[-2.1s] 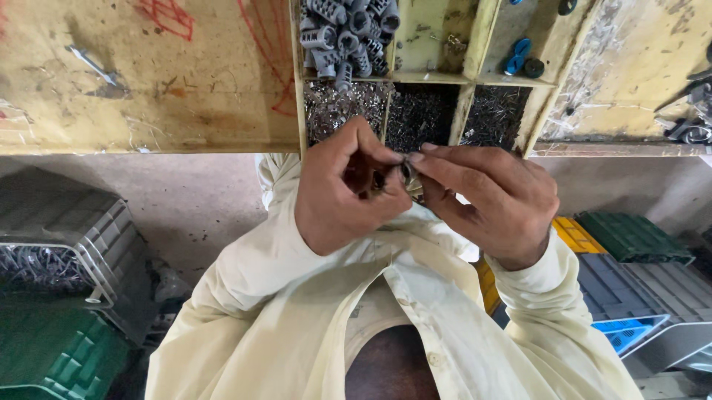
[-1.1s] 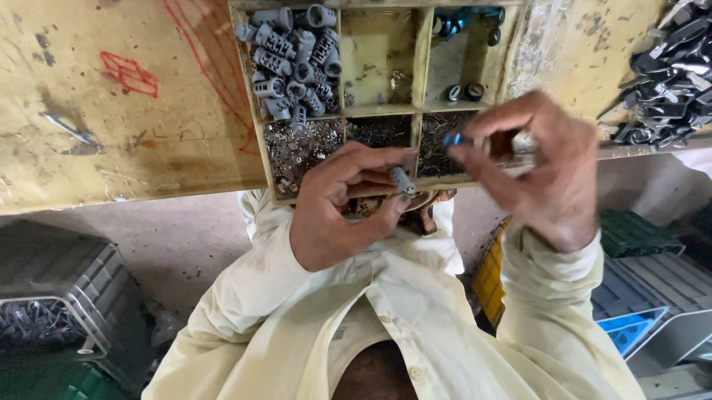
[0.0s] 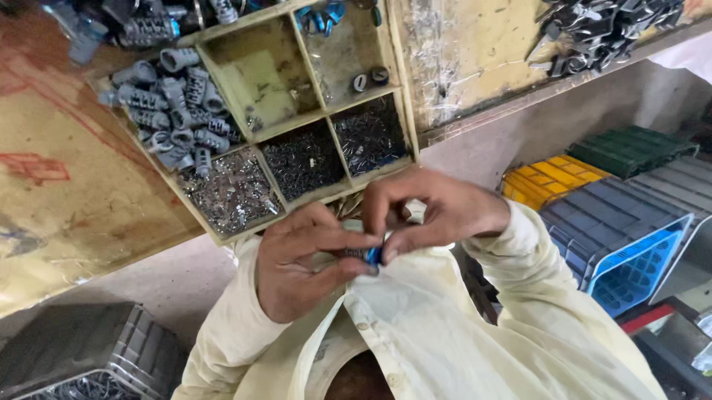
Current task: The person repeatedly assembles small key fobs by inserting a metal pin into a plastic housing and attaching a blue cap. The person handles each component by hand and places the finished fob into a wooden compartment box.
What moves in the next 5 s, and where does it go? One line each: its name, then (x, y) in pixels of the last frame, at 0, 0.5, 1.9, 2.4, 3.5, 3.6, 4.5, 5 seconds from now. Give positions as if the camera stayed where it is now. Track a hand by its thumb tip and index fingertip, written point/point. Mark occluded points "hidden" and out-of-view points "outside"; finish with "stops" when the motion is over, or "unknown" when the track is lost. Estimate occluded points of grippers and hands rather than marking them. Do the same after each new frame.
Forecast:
grey lock cylinder housing: (356, 254) (338, 215) (451, 90) stops
blue lock cap: (374, 256) (356, 216) (450, 79) stops
black-headed keys on ring: hidden (461, 84) (453, 49) stops
small metal shutter piece: hidden hidden hidden (262, 214) (305, 219) (307, 221) (335, 216) (327, 211)
left hand: (366, 274)/(368, 237) (351, 230)/(351, 204) (252, 226)/(239, 215) (257, 218)/(248, 213) (300, 231)/(295, 215) (299, 230)/(298, 215) (334, 230)/(327, 212) (323, 223)/(317, 211)
right hand: (392, 261)/(384, 242) (462, 103)/(490, 85) (311, 185)/(300, 168) (320, 195)/(319, 183) (325, 196)/(337, 180) (333, 177)/(345, 160) (393, 149)/(399, 147) (356, 153)/(359, 146)

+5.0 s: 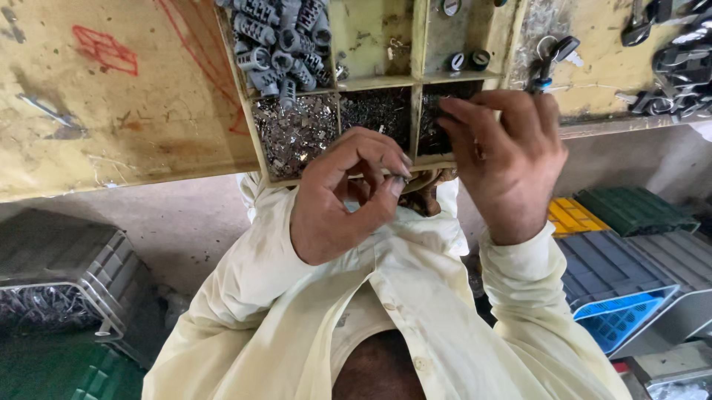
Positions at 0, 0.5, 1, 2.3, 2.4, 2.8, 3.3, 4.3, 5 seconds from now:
grey lock cylinder housing: hidden hidden hidden hidden hidden (262, 101) (370, 191) (348, 171) (392, 172)
small metal shutter piece: (403, 178) (402, 176) hidden (352, 185) (328, 204) (256, 174) (352, 191) hidden hidden
left hand: (394, 190)/(394, 175) (393, 192)/(393, 172) (441, 178)/(441, 160) (345, 205)/(335, 185) (326, 215)/(321, 197) (254, 180)/(243, 170) (349, 205)/(338, 191) (350, 190)/(356, 161) (386, 190)/(392, 152)
right hand: (441, 128)/(449, 120) (459, 131)/(461, 119) (460, 142)/(465, 131) (373, 190)/(362, 190) (346, 214)/(340, 203) (274, 126)/(265, 106) (384, 186)/(389, 168) (404, 121)/(402, 127) (421, 168)/(433, 152)

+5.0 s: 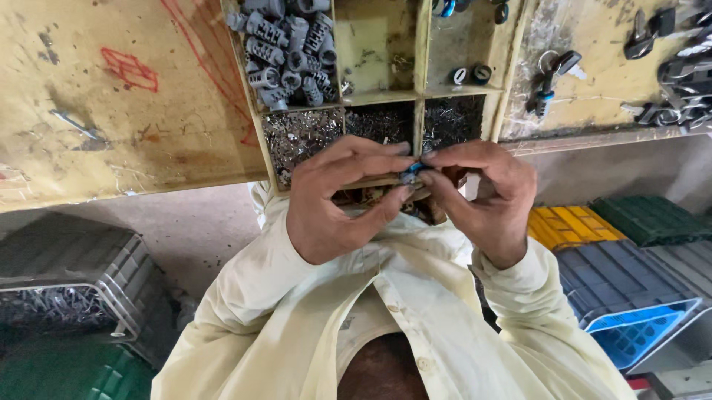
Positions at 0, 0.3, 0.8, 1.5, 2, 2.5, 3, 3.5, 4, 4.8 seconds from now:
grey lock cylinder housing: (542, 107) (542, 107) (542, 107) (402, 189) (415, 159) (391, 166) (394, 188) (429, 130) (365, 209) hidden
blue lock cap: (545, 96) (545, 96) (545, 96) (421, 184) (424, 164) (403, 170) (405, 193) (431, 144) (368, 223) hidden
black-headed keys on ring: (561, 64) (561, 64) (561, 64) (456, 180) (442, 184) (434, 179) (427, 200) (436, 181) (382, 247) hidden
grey lock cylinder housing: (407, 177) (402, 198) (412, 214) (421, 209) (398, 196) (399, 216) (393, 234) (390, 201) hidden hidden
blue lock cap: (416, 168) (411, 198) (427, 216) (435, 212) (410, 197) (411, 223) (406, 237) (402, 203) hidden hidden
left hand: (401, 194)/(407, 158) (403, 216)/(412, 184) (417, 231)/(426, 200) (414, 218)/(426, 200) (399, 209)/(407, 189) (393, 224)/(408, 208) (390, 238)/(402, 225) (391, 213)/(403, 188) (383, 250)/(389, 238) (315, 173)/(304, 155)
right hand: (434, 174)/(446, 159) (426, 197)/(432, 185) (580, 75)/(588, 58) (463, 195)/(499, 170) (444, 200)/(479, 185) (427, 229)/(420, 201) (406, 262)/(410, 222) (421, 201)/(449, 176) (394, 260)/(378, 256) (377, 126)/(372, 105)

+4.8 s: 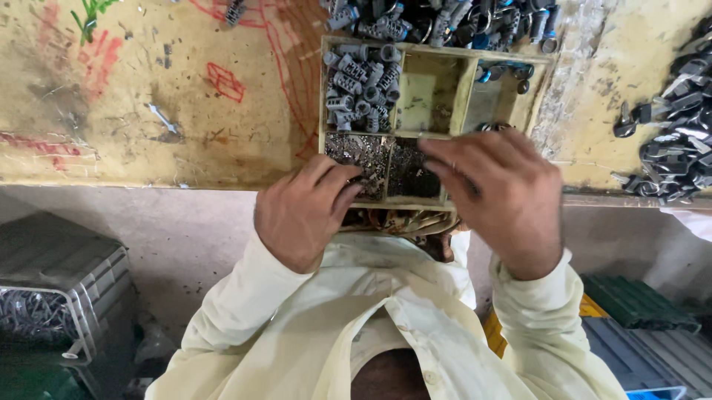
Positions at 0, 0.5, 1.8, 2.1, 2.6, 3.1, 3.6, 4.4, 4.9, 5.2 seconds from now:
small metal shutter piece: hidden (374, 179) (419, 212) (418, 216) (418, 205) (422, 222) (448, 214) (451, 198) (442, 199) (393, 215)
left hand: (365, 191)/(358, 176) (358, 194)/(368, 177) (406, 214)/(414, 199) (405, 218)/(414, 205) (406, 217)/(413, 198) (413, 228)/(420, 213) (438, 222)/(443, 211) (439, 197)/(447, 192) (431, 202)/(436, 196) (384, 225)/(387, 211)
right hand: (426, 159)/(427, 141) (415, 194)/(415, 185) (435, 224)/(437, 210) (429, 228)/(430, 214) (428, 214)/(437, 203) (474, 179)/(489, 176) (484, 186)/(492, 178) (457, 208)/(473, 204) (445, 204)/(464, 200) (419, 221)/(410, 214)

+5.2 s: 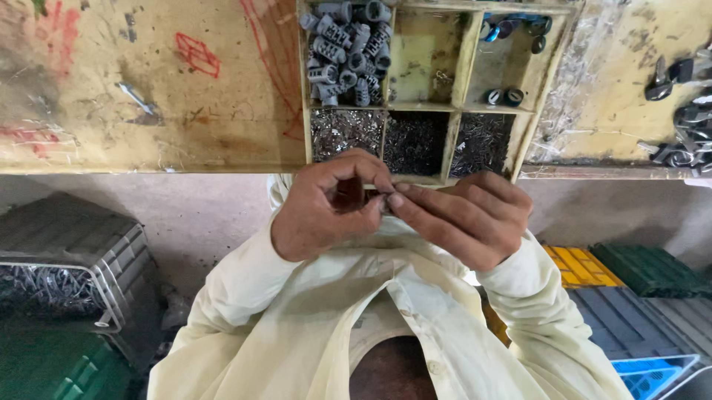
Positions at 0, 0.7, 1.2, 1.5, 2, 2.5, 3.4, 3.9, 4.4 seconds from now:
grey lock cylinder housing: hidden (384, 125) (418, 199) (411, 197) (408, 192) (449, 205) (449, 190) (482, 237) (481, 191)
blue lock cap: hidden hidden hidden hidden hidden hidden (453, 185) (484, 243) (493, 197)
black-headed keys on ring: (666, 81) (666, 81) (666, 81) (666, 81) (666, 81) (666, 81) (666, 81) (666, 81) (622, 114)
small metal shutter piece: (387, 196) (338, 172) (407, 197) hidden hidden hidden hidden hidden hidden
left hand: (378, 207)/(381, 192) (337, 183)/(333, 168) (403, 210)/(395, 198) (401, 213)/(388, 196) (398, 206)/(385, 191) (426, 235)/(438, 195) (434, 211)/(452, 178) (454, 263)/(470, 231) (455, 213)/(473, 188)
right hand: (417, 202)/(405, 196) (391, 140)/(417, 118) (429, 200)/(436, 185) (425, 190)/(428, 186) (424, 186)/(429, 183) (425, 222)/(445, 214) (464, 200)/(478, 183) (474, 247)/(457, 224) (625, 116)/(650, 110)

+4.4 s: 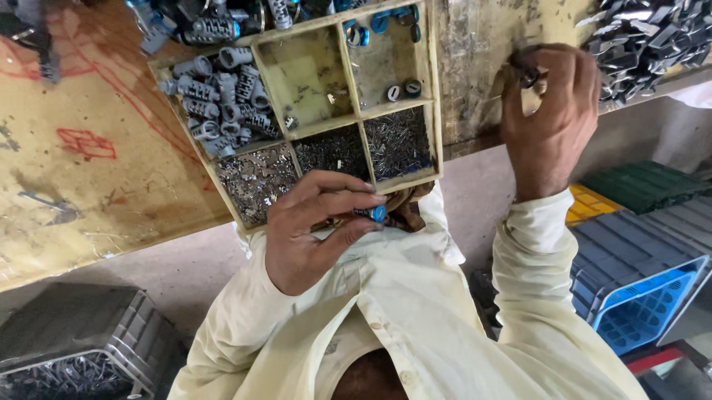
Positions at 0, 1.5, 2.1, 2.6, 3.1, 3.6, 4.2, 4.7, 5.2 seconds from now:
grey lock cylinder housing: (363, 211) (320, 230) (464, 55) stops
blue lock cap: (378, 212) (331, 226) (467, 69) stops
black-headed keys on ring: (525, 68) (379, 209) (471, 92) (454, 104) stops
small metal shutter piece: hidden hidden hidden (271, 227) (300, 248) (346, 206) (348, 210) (346, 209) (335, 214)
left hand: (370, 226)/(374, 199) (339, 241)/(326, 213) (271, 212)/(261, 199) (263, 233)/(254, 219) (285, 251)/(288, 236) (327, 222)/(335, 201) (331, 224)/(336, 206) (331, 222)/(332, 204) (329, 225)/(333, 211)
right hand: (520, 74)/(536, 64) (377, 212)/(372, 199) (480, 110)/(478, 92) (320, 192)/(311, 182) (359, 186)/(359, 177) (364, 206)/(363, 197) (365, 209)/(361, 204) (360, 211)/(359, 201) (381, 160)/(387, 154)

